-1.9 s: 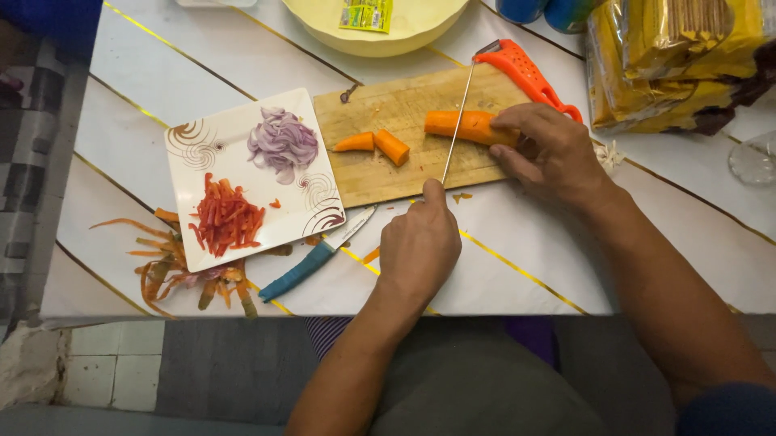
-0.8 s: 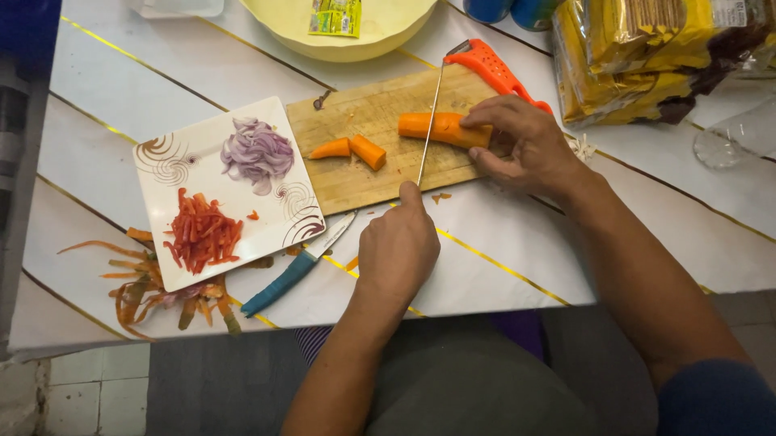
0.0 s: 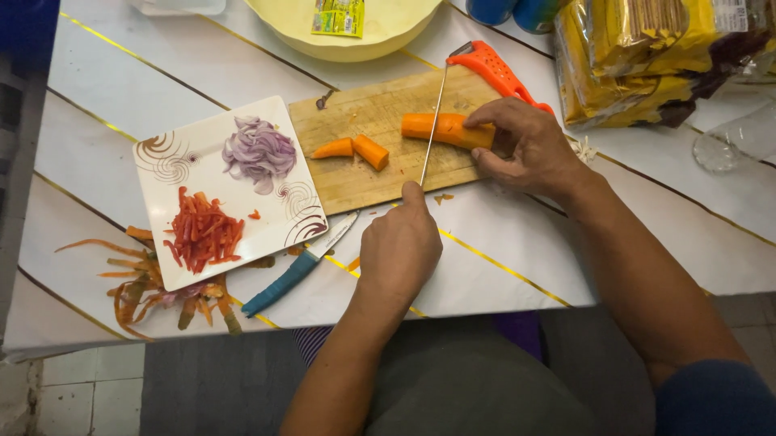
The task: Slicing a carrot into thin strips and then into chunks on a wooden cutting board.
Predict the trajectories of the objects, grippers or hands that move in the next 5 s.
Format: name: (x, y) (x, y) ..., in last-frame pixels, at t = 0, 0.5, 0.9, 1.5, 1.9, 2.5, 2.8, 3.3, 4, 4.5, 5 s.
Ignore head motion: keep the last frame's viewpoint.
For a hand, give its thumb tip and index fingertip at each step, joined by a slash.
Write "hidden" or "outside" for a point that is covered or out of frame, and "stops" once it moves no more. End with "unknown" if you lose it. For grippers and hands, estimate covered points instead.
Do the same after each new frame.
large kitchen knife: (426, 163) (425, 163) (423, 164) (424, 154) (426, 150) (426, 149) (426, 149) (424, 149) (420, 167) (428, 162) (447, 166)
left hand: (412, 220)/(416, 215) (413, 221)/(415, 214) (409, 221)/(414, 214) (409, 207)/(414, 198) (418, 198)/(420, 191) (423, 197)/(421, 186) (434, 194)/(420, 178) (439, 194)/(419, 174) (425, 188)/(410, 184) (428, 209)/(415, 208) (435, 222)/(435, 219)
right hand: (475, 153)/(466, 124) (461, 146)/(459, 112) (438, 136)/(440, 110) (436, 140)/(446, 116) (438, 138)/(447, 113) (435, 136)/(445, 112) (435, 142)/(444, 114) (433, 142)/(442, 113) (436, 150)/(437, 118) (476, 155)/(475, 121) (467, 155)/(472, 119)

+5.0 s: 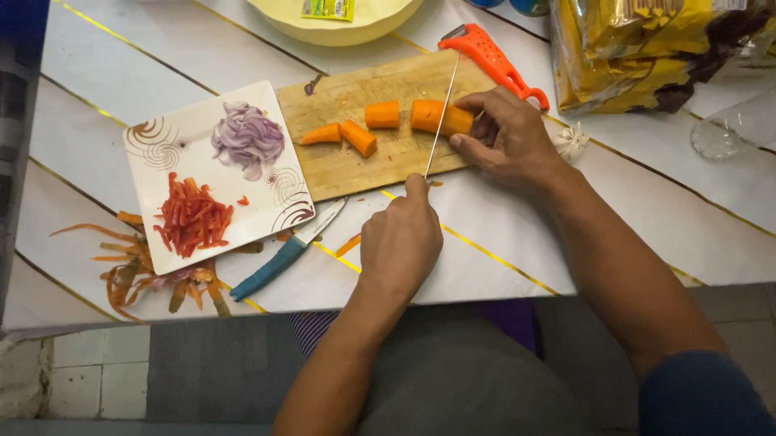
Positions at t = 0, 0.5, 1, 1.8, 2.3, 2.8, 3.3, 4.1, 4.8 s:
large kitchen knife: (432, 153) (434, 153) (435, 146) (436, 139) (433, 143) (434, 148) (419, 160) (420, 154) (336, 179)
thick peeled carrot: (441, 117) (441, 117) (440, 112) (440, 112) (440, 112) (440, 112) (440, 112) (461, 109) hidden
left hand: (419, 209)/(419, 205) (415, 212)/(420, 205) (409, 213)/(418, 197) (413, 204)/(420, 191) (416, 196)/(421, 191) (417, 198)/(422, 193) (413, 187)/(407, 198) (416, 185)/(409, 185) (345, 218)/(341, 226)
right hand: (452, 141)/(457, 105) (456, 144)/(461, 102) (522, 3)/(515, 60) (387, 7)/(436, 42) (385, 24)/(431, 40) (397, 28)/(429, 50) outside/(430, 22) (453, 126)/(457, 90) (408, 124)/(399, 77)

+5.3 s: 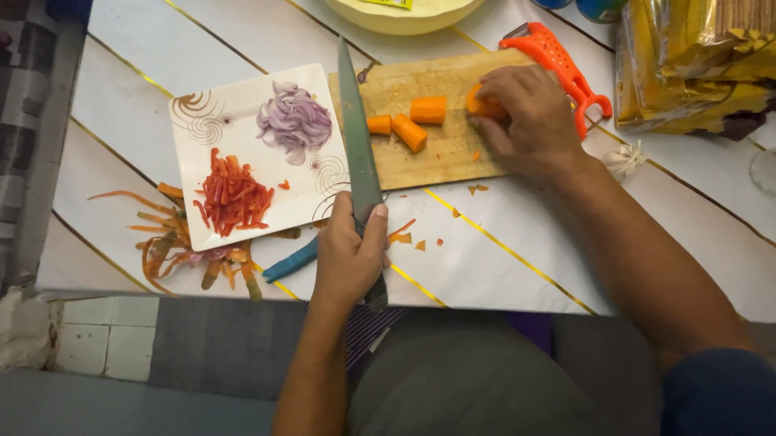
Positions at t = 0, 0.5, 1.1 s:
cylindrical carrot chunk: (427, 110) (427, 110) (430, 94)
narrow carrot chunk: (409, 133) (409, 133) (423, 122)
right hand: (475, 115)/(486, 100) (475, 117)/(496, 96) (430, 132)/(434, 128)

